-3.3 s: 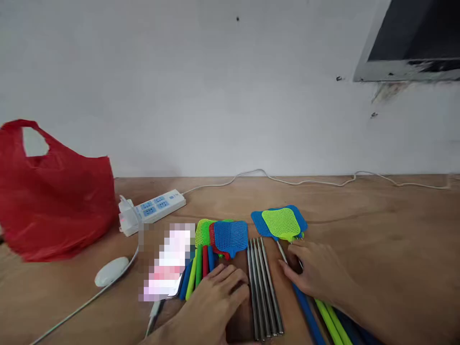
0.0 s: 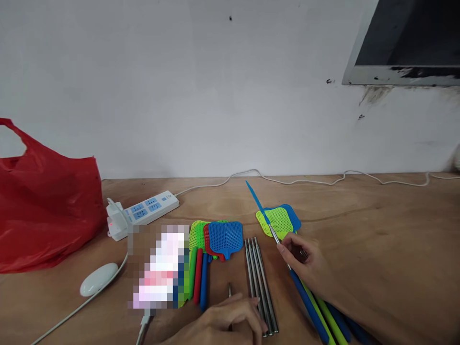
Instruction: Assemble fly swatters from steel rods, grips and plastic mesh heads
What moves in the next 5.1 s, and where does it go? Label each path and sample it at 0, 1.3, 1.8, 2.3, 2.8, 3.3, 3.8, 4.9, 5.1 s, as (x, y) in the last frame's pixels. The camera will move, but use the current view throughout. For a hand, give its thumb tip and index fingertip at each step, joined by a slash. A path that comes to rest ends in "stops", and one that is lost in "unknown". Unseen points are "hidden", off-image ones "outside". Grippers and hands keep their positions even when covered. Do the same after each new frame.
steel rod: (231, 311) (242, 294) (246, 294) stops
blue mesh swatter head: (256, 199) (256, 198) (256, 198) (257, 198) (256, 198) (267, 203) (293, 208) (308, 245) (312, 235)
blue grip: (309, 306) (307, 305) (307, 306) (307, 307) (307, 307) (307, 300) (268, 308) (213, 324) (207, 326)
steel rod: (275, 237) (275, 237) (275, 237) (274, 237) (275, 237) (283, 245) (279, 255) (257, 280) (259, 273)
left hand: outside (245, 320)/(245, 304) (246, 324)/(252, 311) (245, 328)/(255, 294) (244, 329)/(253, 286) (242, 320)/(257, 286) (241, 298)/(249, 293) (248, 295)/(238, 303) (244, 287)/(236, 303)
right hand: (278, 245)/(286, 259) (278, 246)/(286, 260) (278, 246)/(286, 260) (278, 247)/(286, 261) (277, 247)/(287, 262) (280, 237)/(277, 237) (281, 232)/(275, 240) (275, 260)/(272, 263) (280, 252)/(278, 256)

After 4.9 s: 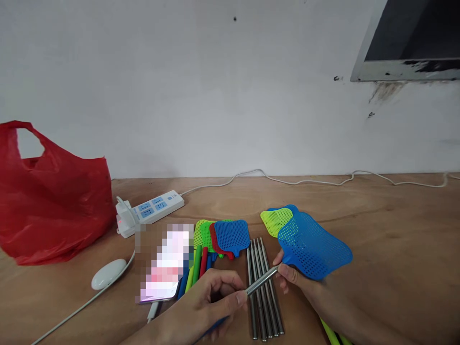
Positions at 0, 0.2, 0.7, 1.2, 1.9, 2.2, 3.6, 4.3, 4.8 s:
blue mesh swatter head: (314, 246) (318, 236) (323, 226) (331, 220) (323, 233) (333, 244) (300, 208) (238, 268) (235, 262)
blue grip: (217, 322) (211, 324) (212, 319) (229, 288) (229, 293) (229, 297) (215, 285) (217, 295) (217, 295)
steel rod: (261, 281) (263, 274) (266, 266) (273, 256) (269, 266) (269, 274) (305, 295) (316, 314) (315, 313)
left hand: (251, 295)/(241, 302) (248, 287)/(239, 303) (248, 282)/(240, 299) (244, 282)/(243, 278) (246, 286)/(249, 283) (250, 290)/(255, 301) (222, 253)/(220, 251) (214, 255)/(229, 245) (226, 247)/(218, 268)
right hand: (279, 261)/(277, 264) (285, 252)/(283, 257) (294, 240)/(296, 243) (301, 233)/(298, 235) (292, 244)/(281, 248) (276, 263)/(268, 266) (291, 234)/(294, 258) (276, 281)/(293, 316) (266, 281)/(286, 313)

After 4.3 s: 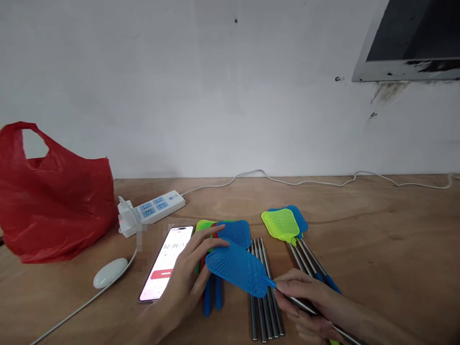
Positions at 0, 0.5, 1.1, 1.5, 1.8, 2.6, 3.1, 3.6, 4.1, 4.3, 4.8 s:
blue mesh swatter head: (238, 268) (235, 262) (219, 246) (236, 277) (244, 255) (230, 238) stops
steel rod: (316, 315) (314, 313) (293, 282) (304, 282) (311, 289) (321, 283) (320, 289) (298, 284) (303, 292) (287, 292) (287, 292)
left hand: (215, 255)/(229, 245) (227, 247)/(219, 268) (215, 236)/(210, 253) (230, 253)/(228, 266) (226, 249)/(225, 237) (214, 242)/(216, 243) (223, 259)/(221, 269) (233, 274)/(228, 296) (240, 278)/(235, 294) stops
right hand: (276, 281)/(293, 316) (266, 282)/(286, 313) (275, 278)/(295, 294) (276, 267)/(267, 269) (279, 258)/(265, 257) (299, 229)/(289, 251) (299, 232)/(293, 255) (295, 230)/(290, 244) (275, 240)/(277, 240) (276, 247)/(269, 243) (290, 252)/(301, 263)

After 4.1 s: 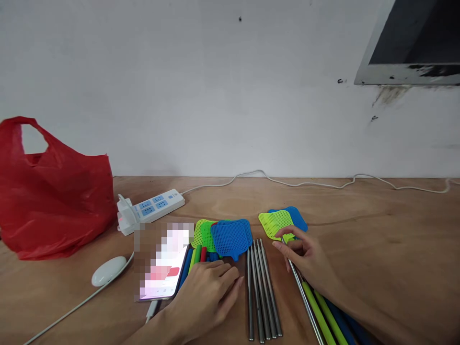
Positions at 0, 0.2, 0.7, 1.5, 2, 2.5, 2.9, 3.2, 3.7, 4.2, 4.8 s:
steel rod: (303, 295) (288, 296) stops
lime mesh swatter head: (277, 224) (277, 224) (277, 224) (310, 212) (314, 236) (316, 235) (331, 210) (311, 233) (330, 218) (329, 220) (323, 243)
lime grip: (318, 314) (318, 314) (318, 314) (261, 287) (243, 300) (243, 300) (241, 300) (242, 296) (243, 295) (231, 280) (238, 290)
steel rod: (294, 257) (294, 257) (294, 257) (285, 246) (266, 277) (268, 277) (274, 264) (264, 275) (272, 267) (274, 252) (270, 271)
left hand: (239, 279)/(235, 295) (237, 280)/(233, 295) (237, 282)/(235, 295) (243, 278)/(241, 296) (254, 299)/(247, 307) (256, 295)/(244, 316) (256, 294)/(241, 316) (257, 293)/(244, 315) (256, 290)/(252, 312) (246, 278)/(247, 287) (253, 287)/(251, 306)
right hand: (275, 241)/(277, 242) (276, 249)/(269, 244) (289, 254)/(300, 265) (290, 239)/(286, 236) (277, 261)/(273, 261) (288, 251)/(286, 255) (301, 234)/(300, 237) (278, 261)/(273, 261) (300, 235)/(296, 238) (308, 224)/(299, 232) (278, 256)/(268, 266)

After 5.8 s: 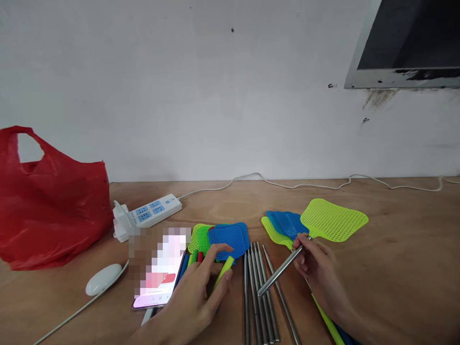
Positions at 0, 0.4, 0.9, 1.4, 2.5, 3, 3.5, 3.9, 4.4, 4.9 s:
lime mesh swatter head: (333, 219) (321, 220) (270, 219) (236, 273) (232, 261) (230, 257) (243, 251) (227, 235) (216, 240) (214, 239)
lime grip: (223, 274) (208, 282) (207, 299) stops
steel rod: (282, 268) (280, 277) (316, 294) (313, 317) (286, 290) (323, 300) (318, 292) stops
left hand: (237, 271)/(237, 261) (210, 256)/(208, 252) (216, 255)/(218, 245) (213, 271)/(231, 242) (225, 252)/(220, 241) (223, 247)/(210, 248) (223, 250)/(212, 247) (216, 243)/(217, 240) (205, 236)/(209, 231) (203, 240)/(209, 227)
right hand: (296, 235)/(296, 249) (292, 237)/(291, 254) (286, 247)/(294, 272) (277, 288)/(294, 313) (264, 284)/(296, 302) (278, 243)/(275, 266) (278, 244)/(268, 251) (280, 246)/(269, 252) (282, 244)/(275, 258) (282, 242)/(277, 259)

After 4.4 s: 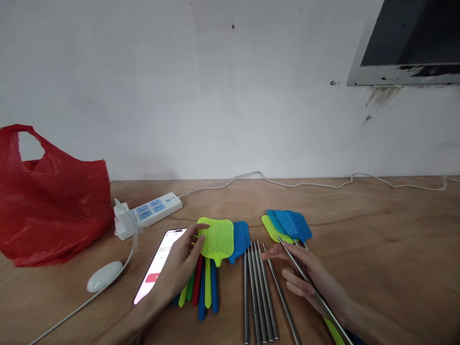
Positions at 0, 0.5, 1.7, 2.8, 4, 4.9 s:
steel rod: (316, 292) (317, 293) (310, 285) (295, 292) (289, 289) (289, 289)
lime fly swatter: (275, 231) (275, 231) (275, 231) (275, 231) (275, 231) (298, 269)
left hand: (205, 235)/(209, 230) (203, 238)/(209, 225) (229, 279)/(242, 266) (231, 280)/(243, 265) (232, 291)/(244, 286) (236, 302)/(256, 278)
right hand: (281, 243)/(274, 256) (282, 240)/(277, 258) (294, 226)/(285, 241) (278, 258)/(273, 263) (294, 251)/(288, 247) (283, 240)/(282, 237)

